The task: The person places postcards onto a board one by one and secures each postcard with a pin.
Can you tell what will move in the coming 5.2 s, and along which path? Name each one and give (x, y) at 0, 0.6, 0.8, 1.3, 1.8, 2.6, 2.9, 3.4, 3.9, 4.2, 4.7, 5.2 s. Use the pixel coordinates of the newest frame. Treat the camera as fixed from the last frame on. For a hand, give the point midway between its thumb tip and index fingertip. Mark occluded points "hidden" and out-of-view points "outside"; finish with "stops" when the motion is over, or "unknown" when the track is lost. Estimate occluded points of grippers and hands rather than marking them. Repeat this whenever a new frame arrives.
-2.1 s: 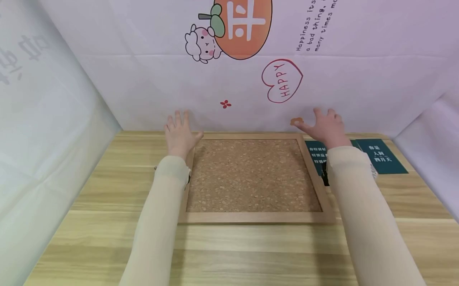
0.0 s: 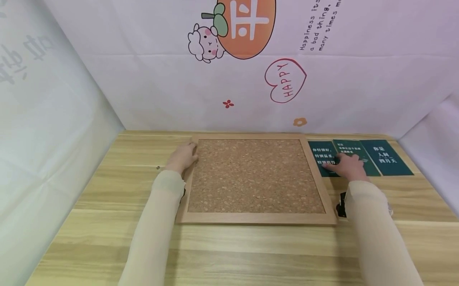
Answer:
dark green postcard with three lines of white text: (327, 159) (327, 159) (327, 159) (327, 159) (327, 159) (328, 159) (331, 157) (324, 144) (294, 141) (276, 141) (251, 151) (231, 162)
right hand: (337, 161) (337, 160) (338, 162) (340, 163) (341, 162) (342, 158) (340, 155) (334, 142) (307, 139) (287, 141) (262, 150) (241, 160)

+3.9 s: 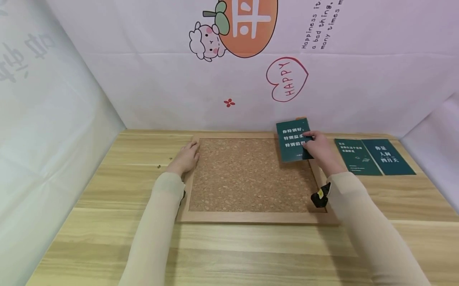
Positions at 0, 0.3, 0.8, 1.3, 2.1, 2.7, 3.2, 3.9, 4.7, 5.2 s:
dark green postcard with three lines of white text: (296, 141) (277, 140) (252, 150) (232, 161) (218, 170) (211, 174) stops
right hand: (309, 139) (289, 140) (263, 149) (242, 159) (227, 170) (221, 176) (220, 172) stops

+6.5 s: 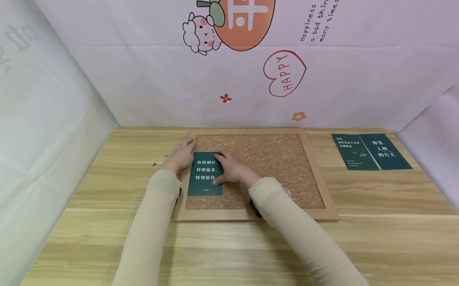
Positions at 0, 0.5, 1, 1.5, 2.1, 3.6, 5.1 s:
left hand: (199, 143) (200, 143) (194, 140) (184, 144) (170, 153) (161, 164) (187, 144)

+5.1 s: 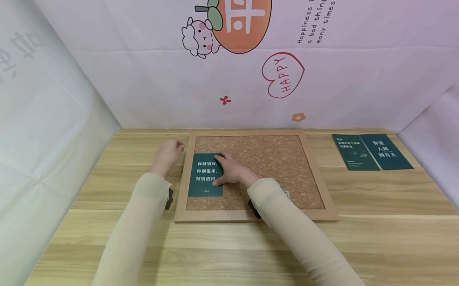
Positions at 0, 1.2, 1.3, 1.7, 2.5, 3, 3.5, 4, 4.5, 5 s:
left hand: (188, 146) (210, 152) (211, 153) stops

